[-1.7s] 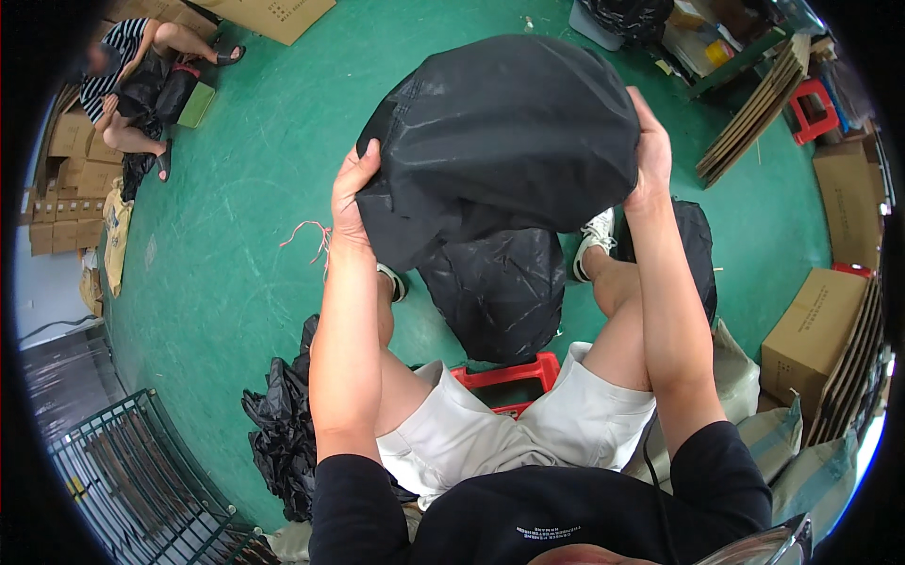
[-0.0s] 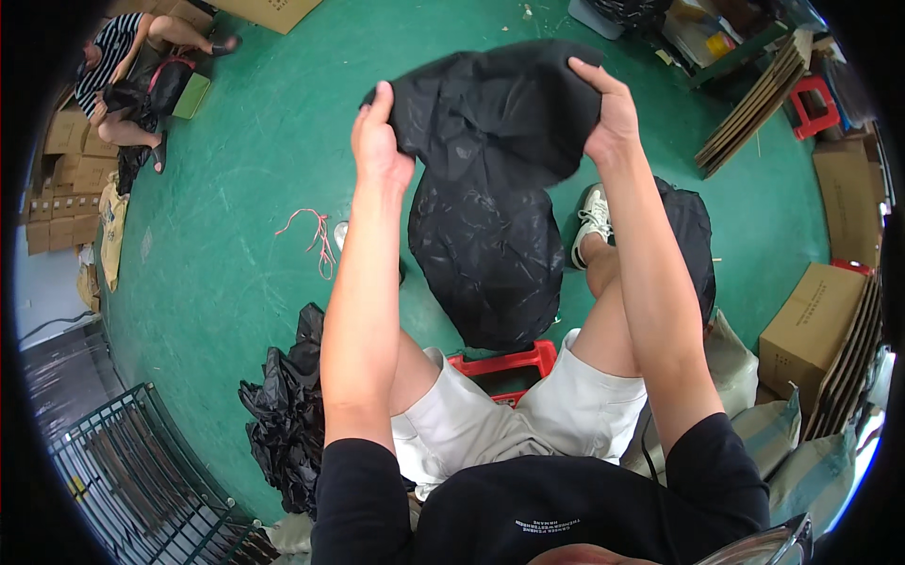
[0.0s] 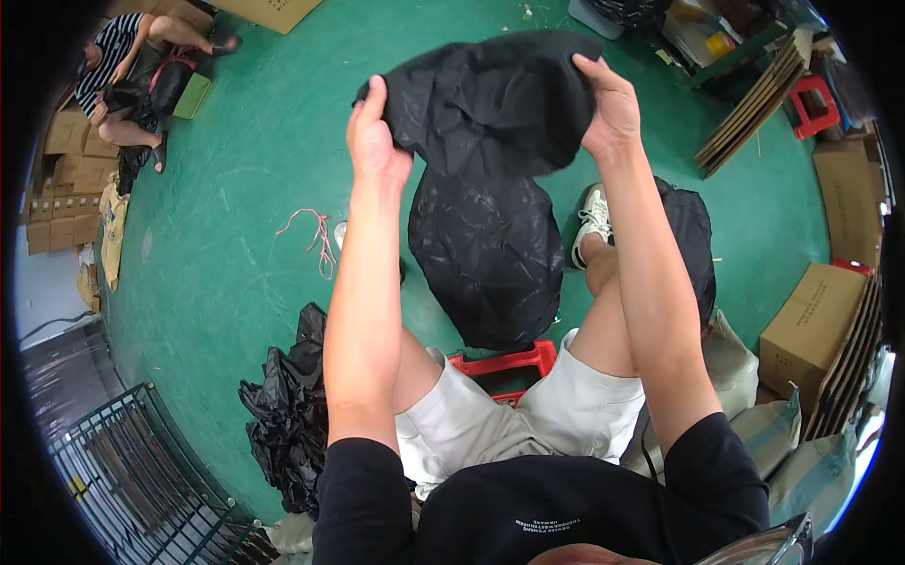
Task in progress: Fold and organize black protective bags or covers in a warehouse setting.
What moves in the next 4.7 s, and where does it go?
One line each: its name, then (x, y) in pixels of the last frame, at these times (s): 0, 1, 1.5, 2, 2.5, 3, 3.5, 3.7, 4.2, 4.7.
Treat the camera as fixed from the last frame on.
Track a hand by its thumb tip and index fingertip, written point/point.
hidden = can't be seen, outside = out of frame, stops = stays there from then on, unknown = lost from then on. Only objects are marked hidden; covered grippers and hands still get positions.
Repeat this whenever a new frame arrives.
black fabric cover: (484, 102) (487, 231) (482, 233) (485, 236) (488, 241) (498, 278) stops
black fabric cover: hidden hidden hidden hidden hidden hidden hidden hidden (355, 415) (353, 396)
left hand: (378, 79)/(397, 78) (435, 240)/(423, 250) (442, 267)/(435, 273) (463, 284)/(454, 297) (474, 295)/(466, 306) (458, 333)/(450, 327) (320, 433)/(321, 438) (403, 430)/(389, 435) (370, 417)/(360, 420) (360, 399)/(361, 399)
right hand: (578, 59)/(564, 50) (552, 251)/(553, 251) (541, 251)/(547, 250) (548, 262)/(551, 257) (509, 284)/(507, 273) (512, 306)/(517, 306) (565, 228)/(569, 228) (654, 199)/(660, 205) (668, 206)/(670, 210) (667, 207)/(668, 211)

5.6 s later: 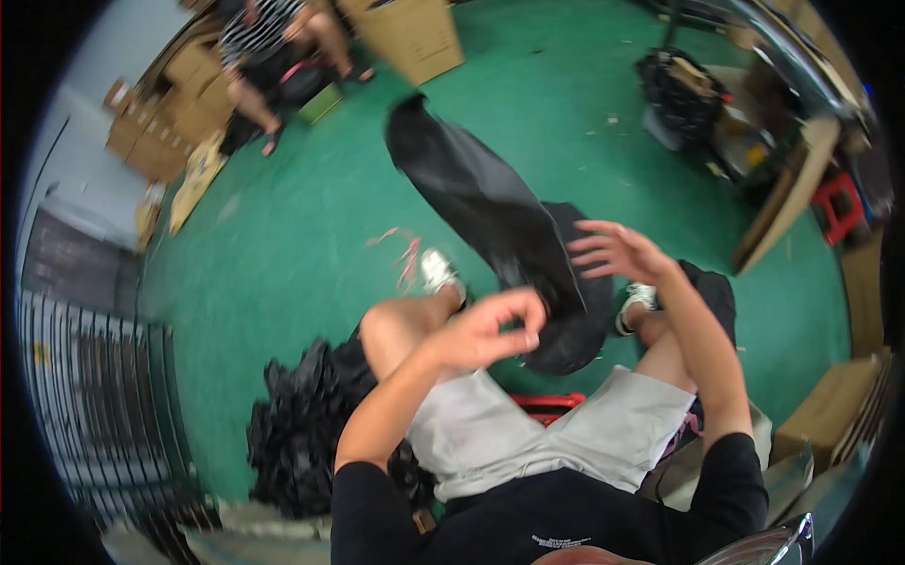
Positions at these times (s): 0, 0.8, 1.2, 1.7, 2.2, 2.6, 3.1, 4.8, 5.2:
black fabric cover: (478, 198) (593, 167) (572, 177) (575, 192) (562, 191) (574, 190) (573, 188) (607, 190) (609, 195)
left hand: (536, 337)/(527, 331) (608, 203)/(590, 174) (539, 161)/(552, 161) (540, 161)/(549, 149) (505, 151)/(528, 148) (508, 153)/(529, 150) (506, 151)/(537, 144) (552, 160)/(563, 172) (540, 147)/(560, 158)
right hand: (617, 228)/(585, 230) (579, 207)/(584, 184) (598, 182)/(610, 168) (622, 174)/(617, 171) (622, 169)/(617, 175) (647, 164)/(635, 162) (628, 174)/(609, 183) (657, 170)/(644, 167) (685, 171)/(643, 156)

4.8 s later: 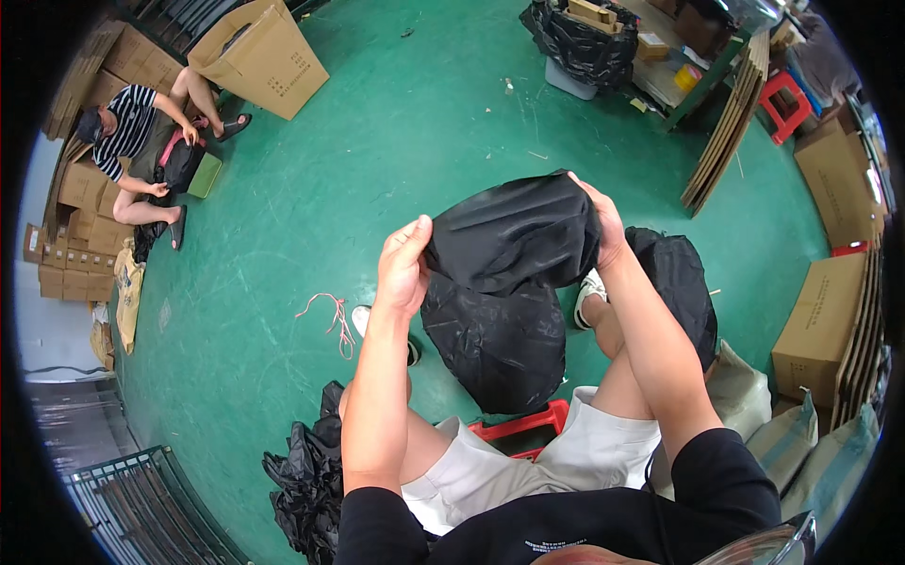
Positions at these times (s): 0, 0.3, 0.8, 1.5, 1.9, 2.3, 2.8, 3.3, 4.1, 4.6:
black fabric cover: (512, 233) (516, 245) (514, 233) (508, 220) (485, 231) (504, 233) (535, 217) (518, 259) (465, 226) (461, 168)
left hand: (430, 221)/(448, 228) (411, 202)/(441, 207) (440, 261)/(460, 215) (396, 218)/(426, 206) (372, 230)/(411, 209) (367, 212)/(426, 187) (482, 248)/(488, 233) (459, 251)/(494, 248) (393, 230)/(404, 213) (394, 184)/(383, 158)
right hand: (573, 176)/(555, 181) (614, 185)/(549, 178) (582, 195)/(556, 167) (592, 176)/(574, 159) (641, 176)/(554, 162) (563, 214)/(535, 195) (600, 165)/(572, 162) (565, 173)/(561, 174) (538, 179)/(526, 180) (557, 132)/(549, 126)

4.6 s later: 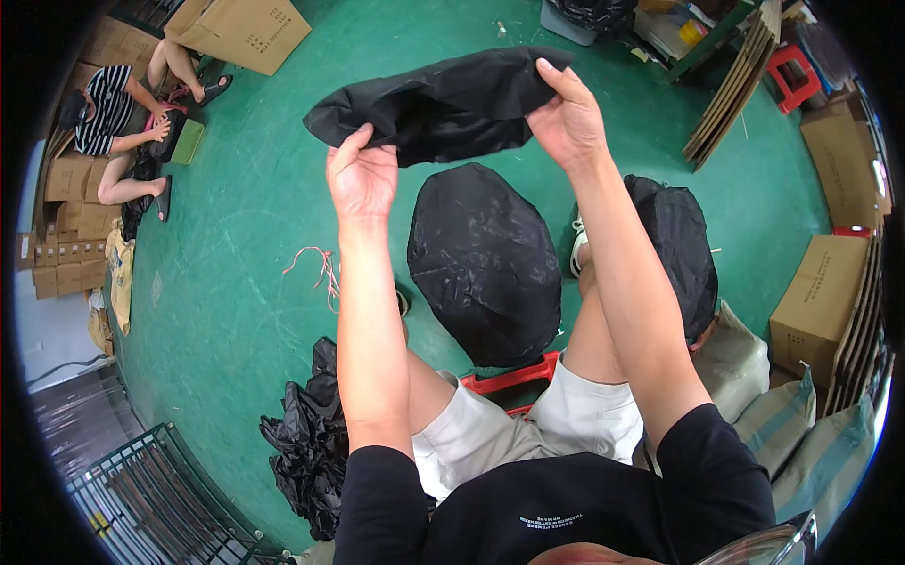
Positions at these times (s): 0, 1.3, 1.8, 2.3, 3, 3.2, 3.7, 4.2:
black fabric cover: (441, 106) (480, 251) (483, 252) (479, 256) (482, 277) stops
black fabric cover: hidden hidden hidden hidden hidden hidden (384, 419) (243, 404)
left hand: (365, 125)/(354, 98) (465, 304)/(465, 310) (482, 318)/(482, 332) (474, 324)/(471, 336) (388, 440)/(385, 434) (349, 451)/(349, 451) (384, 423)/(383, 425) (310, 381)/(305, 376)
right hand: (546, 64)/(536, 59) (519, 261)/(528, 260) (539, 267)/(554, 260) (497, 311)/(487, 287) (509, 287)/(508, 285) (509, 290)/(508, 289) (556, 269)/(554, 265) (466, 320)/(446, 305)

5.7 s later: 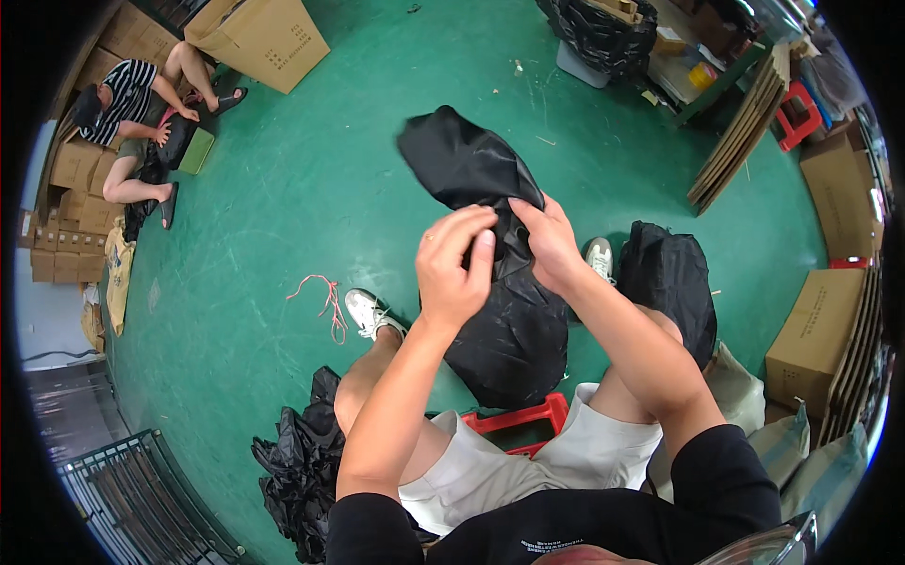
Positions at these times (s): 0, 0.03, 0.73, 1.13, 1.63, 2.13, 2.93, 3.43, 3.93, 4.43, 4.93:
black fabric cover: (471, 169) (483, 176) (420, 195) (434, 229) (471, 239) (465, 232) (473, 284) (478, 277) (479, 305) (550, 255) (520, 214)
left hand: (489, 235)/(486, 217) (482, 230)/(476, 213) (350, 196)/(383, 176) (391, 207)/(430, 196) (376, 209)/(379, 196) (358, 215)/(379, 209) (456, 222)/(458, 230) (441, 220)/(439, 246) (410, 232)/(423, 248) (458, 232)/(457, 240) (383, 205)/(436, 189)
right hand: (512, 199)/(502, 192) (515, 197)/(504, 190) (487, 222)/(482, 223) (475, 236)/(486, 173) (527, 197)/(537, 196) (545, 178)/(585, 185) (492, 246)/(499, 249) (493, 266)/(488, 272) (570, 344)/(511, 302) (620, 234)/(581, 202) (629, 187)/(604, 172)

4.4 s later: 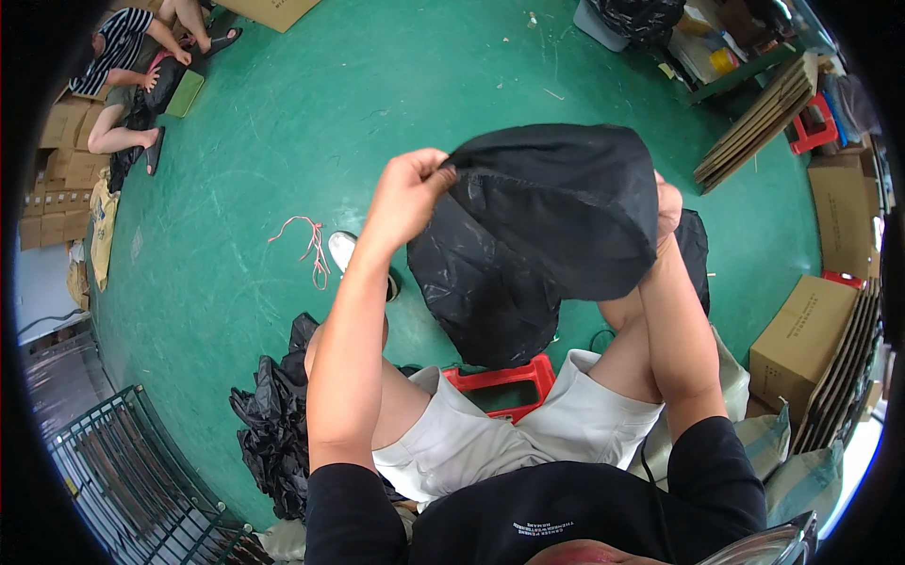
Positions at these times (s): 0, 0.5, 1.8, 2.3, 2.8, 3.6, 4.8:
black fabric cover: (559, 205) (531, 155) (479, 172) (503, 151) (471, 119) (481, 217) (481, 240)
left hand: (455, 171)/(454, 180) (373, 132)/(437, 118) (400, 142)/(426, 133) (410, 127)/(431, 122) (378, 100)/(401, 88) (418, 246)/(407, 255) (481, 301)/(475, 308)
right hand: (641, 191)/(601, 150) (650, 145)/(625, 124) (563, 135)/(537, 130) (611, 106)/(587, 97) (553, 80)/(538, 78) (530, 222)/(537, 227) (518, 276)/(528, 270)

